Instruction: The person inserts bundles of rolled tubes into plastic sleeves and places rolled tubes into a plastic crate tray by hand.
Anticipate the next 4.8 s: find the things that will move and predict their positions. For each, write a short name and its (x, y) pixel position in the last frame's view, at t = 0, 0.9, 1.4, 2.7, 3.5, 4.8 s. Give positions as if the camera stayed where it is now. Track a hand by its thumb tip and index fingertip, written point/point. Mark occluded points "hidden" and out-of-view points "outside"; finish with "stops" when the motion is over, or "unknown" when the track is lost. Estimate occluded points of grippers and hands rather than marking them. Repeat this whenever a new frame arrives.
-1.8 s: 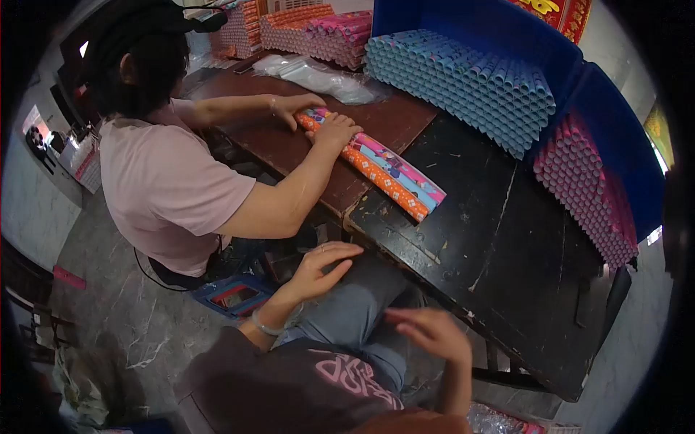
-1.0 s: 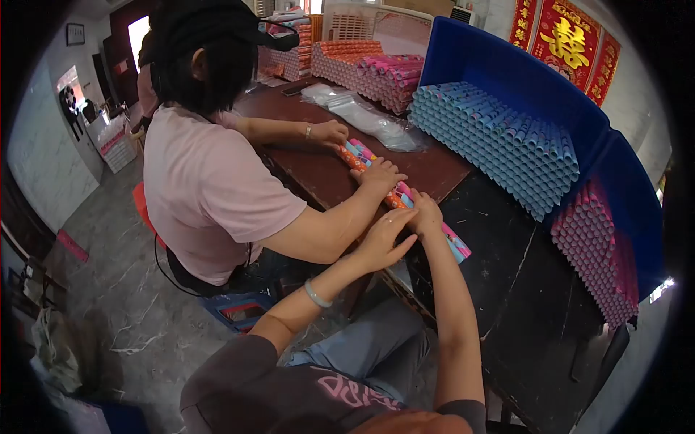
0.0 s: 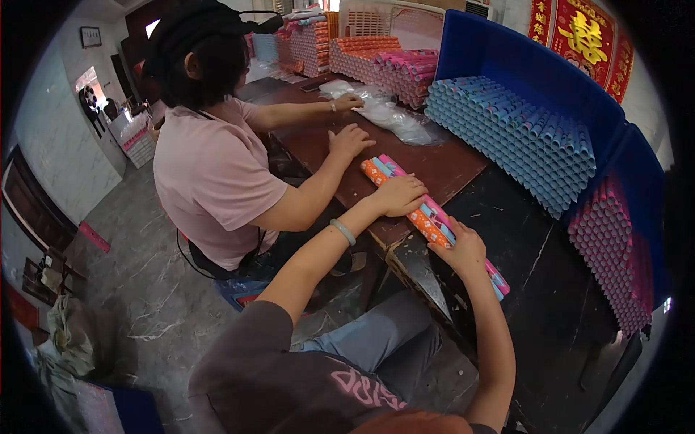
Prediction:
bundle of three wrapping paper rolls (orange, blue, pink): (432, 221) (441, 223) (440, 228) (442, 223) (444, 223) (506, 314)
clear plastic sleeve: hidden (342, 153) (342, 153) (342, 153) (342, 153) (477, 223)
left hand: (421, 201)/(425, 192) (406, 205)/(420, 189) (403, 211)/(416, 195) (403, 207)/(413, 192) (407, 209)/(419, 192) (453, 271)/(479, 251)
right hand: (433, 246)/(453, 216) (448, 255)/(465, 225) (445, 258)/(463, 226) (448, 253)/(462, 221) (453, 257)/(469, 225) (501, 343)/(523, 312)

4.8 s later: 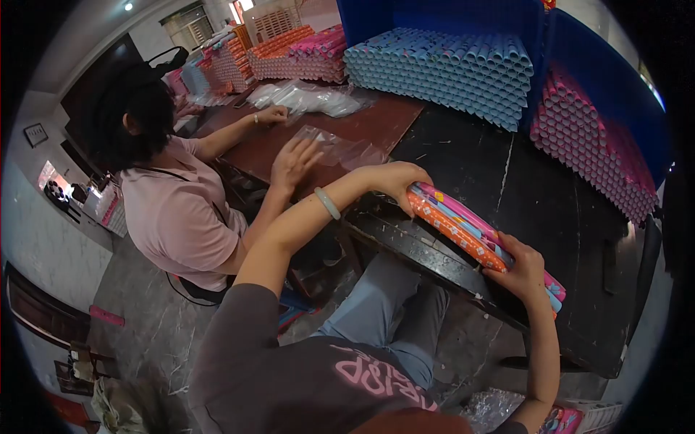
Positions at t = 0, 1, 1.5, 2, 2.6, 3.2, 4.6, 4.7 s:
bundle of three wrapping paper rolls (orange, blue, pink): (483, 241) (477, 243) (415, 205) (422, 214) (427, 214) (450, 233) (443, 226) (442, 226)
clear plastic sleeve: (350, 154) (360, 175) (402, 196) (432, 214) (474, 211) (474, 240) (439, 215) (440, 214)
left hand: (410, 217)/(431, 189) (449, 259)/(464, 215) (485, 285)/(496, 252) (500, 289)/(510, 263) (455, 260)/(473, 217) (483, 286)/(499, 241) (456, 271)/(472, 220) (455, 271)/(471, 221)
right hand: (490, 273)/(502, 234) (579, 309)/(590, 294) (527, 279)/(523, 252) (552, 277)/(542, 251) (516, 283)/(534, 264) (569, 338)/(573, 328) (526, 307)/(525, 317) (525, 303)/(524, 316)

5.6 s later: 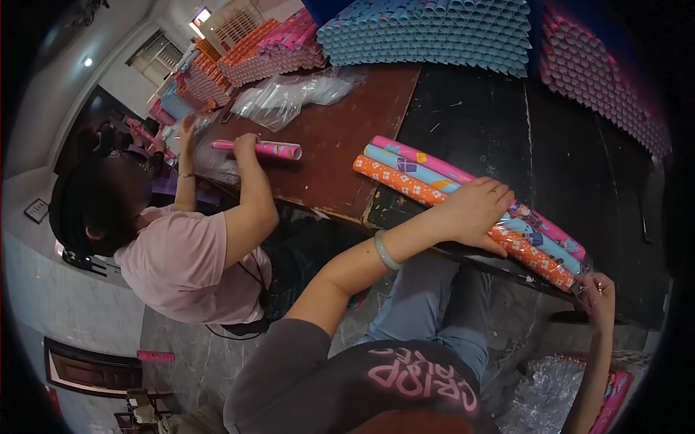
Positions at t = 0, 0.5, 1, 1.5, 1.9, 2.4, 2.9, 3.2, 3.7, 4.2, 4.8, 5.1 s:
bundle of three wrapping paper rolls (orange, blue, pink): (480, 206) (477, 203) (487, 212) (486, 214) (484, 212) (491, 238) (496, 246) (484, 256) (509, 340) outside outside outside
clear plastic sleeve: (489, 212) (486, 209) (495, 219) (494, 220) (503, 223) (502, 258) (507, 260) (492, 269) (506, 351) outside outside outside
left hand: (501, 254)/(509, 195) (502, 254)/(508, 191) (504, 253)/(514, 193) (502, 252)/(511, 191) (501, 252)/(511, 193) (490, 280)/(517, 222) (488, 280)/(519, 225) (452, 340)/(473, 319) (510, 331)/(527, 315) outside outside unknown
right hand: (583, 279)/(579, 285) (580, 267)/(577, 274) (584, 262)/(580, 264) (578, 251)/(579, 263) (627, 291)/(603, 285) (593, 375)/(593, 371) (541, 345)/(528, 346) (517, 374)/(508, 371) outside outside outside outside

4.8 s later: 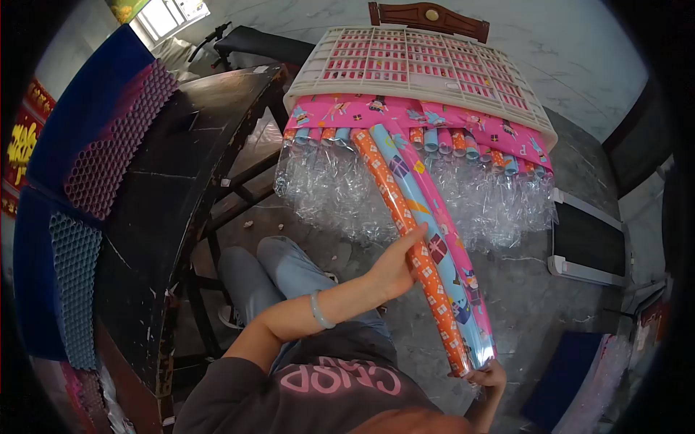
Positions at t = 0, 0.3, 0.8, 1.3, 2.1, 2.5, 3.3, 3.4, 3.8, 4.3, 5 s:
bundle of three wrapping paper rolls (orange, blue, pink): (434, 241) (468, 251) (507, 250) (520, 243) (535, 173) (538, 178) (540, 169) stops
clear plastic sleeve: (439, 252) (471, 263) (508, 262) (517, 258) (535, 193) (538, 194) (540, 185) stops
left hand: (420, 225)/(430, 229) (411, 166)/(429, 173) (459, 135)/(470, 150) (494, 131)/(499, 135) (488, 159)/(478, 129) (465, 107)/(465, 108) (467, 113)/(463, 109) (469, 114)/(464, 110) (455, 106)/(457, 105) (467, 111)/(465, 108) (442, 127)/(448, 126)
right hand: (465, 380)/(462, 364) (489, 395)/(487, 371) (504, 390)/(510, 364) (491, 364)/(491, 359) (532, 199)/(518, 200) (541, 201)/(523, 205) (540, 173)/(531, 191) (536, 171)/(533, 191) (531, 169)/(528, 186) (537, 163)/(528, 178) (537, 169)/(528, 183)

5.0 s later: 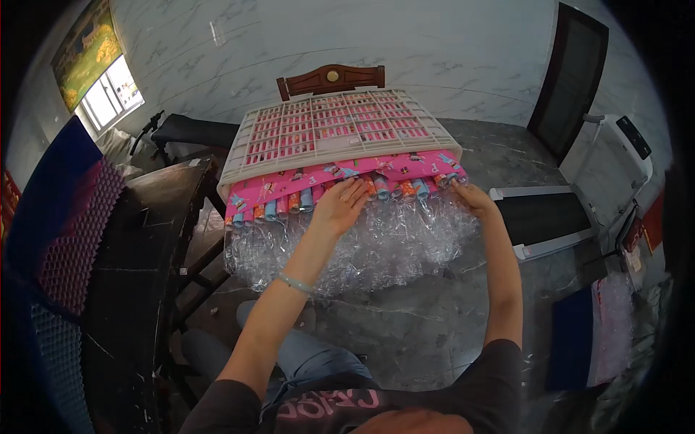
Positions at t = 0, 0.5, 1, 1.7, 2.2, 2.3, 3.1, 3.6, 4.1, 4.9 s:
left hand: (347, 180)/(353, 178) (246, 296)/(253, 290) (225, 347)/(229, 341) (248, 344)/(252, 338) (435, 203)/(425, 185) (442, 191)/(424, 175) (460, 185)/(444, 174) (454, 185)/(440, 163) (421, 200)/(393, 173) (289, 174)/(296, 171)
right hand: (449, 182)/(446, 197) (476, 176)/(493, 158) (449, 171)/(468, 140) (443, 184)/(477, 151) (464, 179)/(473, 181) (464, 179)/(473, 188) (467, 180)/(469, 188) (486, 171)/(498, 164) (473, 156)/(491, 151) (418, 161)/(419, 162)

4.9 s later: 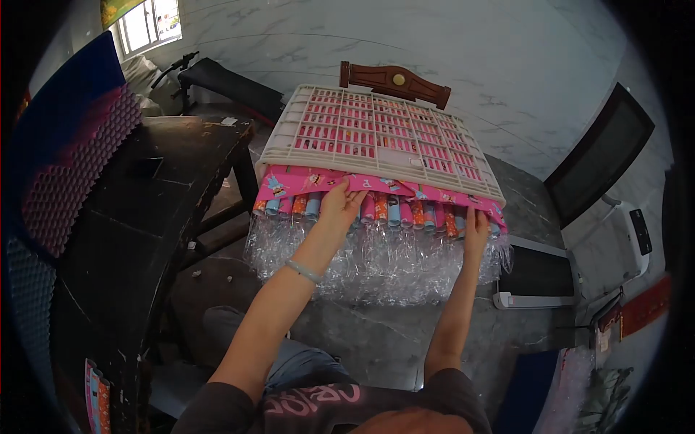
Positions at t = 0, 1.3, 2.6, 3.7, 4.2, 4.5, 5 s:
bundle of colorful wrapping paper rolls: (98, 399) (98, 399) (97, 417) (97, 413) (96, 419) stops
left hand: (344, 175)/(349, 173) (150, 380)/(158, 366) unknown
right hand: (471, 206)/(469, 206) (265, 217)/(267, 235) (104, 428)/(93, 420) (103, 427)/(87, 414) (105, 433)/(89, 422) stops

